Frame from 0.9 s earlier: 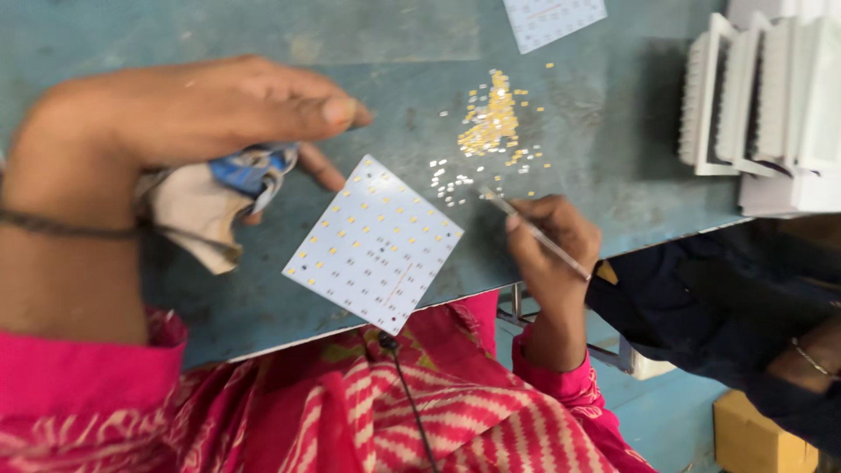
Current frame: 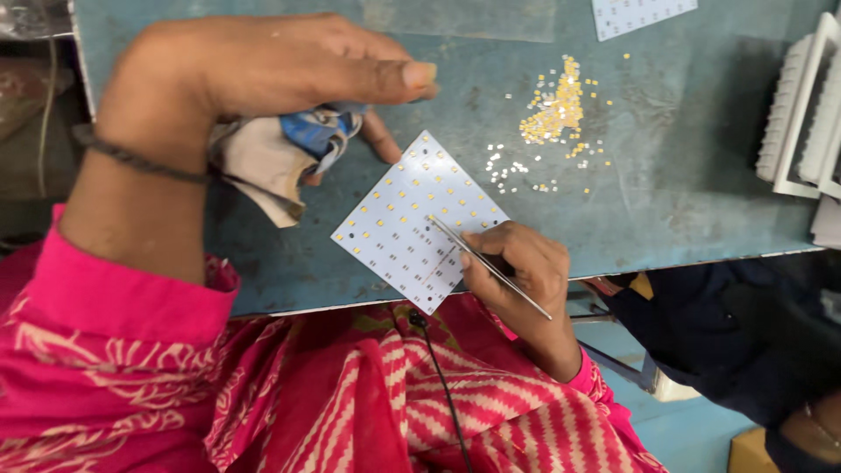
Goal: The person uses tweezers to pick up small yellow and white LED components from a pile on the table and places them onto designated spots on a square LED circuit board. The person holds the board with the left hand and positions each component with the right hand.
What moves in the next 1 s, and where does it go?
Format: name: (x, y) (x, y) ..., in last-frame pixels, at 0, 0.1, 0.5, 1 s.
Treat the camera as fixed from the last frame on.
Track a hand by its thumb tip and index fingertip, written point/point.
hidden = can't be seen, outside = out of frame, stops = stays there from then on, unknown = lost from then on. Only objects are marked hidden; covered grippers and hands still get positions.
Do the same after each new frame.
metal tweezers: (490, 267) (491, 268) (552, 263) (620, 250)
left hand: (419, 86)/(392, 128) (425, 84)/(385, 131) (412, 100)/(420, 114) (389, 92)/(400, 104)
right hand: (462, 254)/(477, 248) (461, 253)/(478, 247) (523, 243)/(534, 238) (603, 231)/(613, 230)

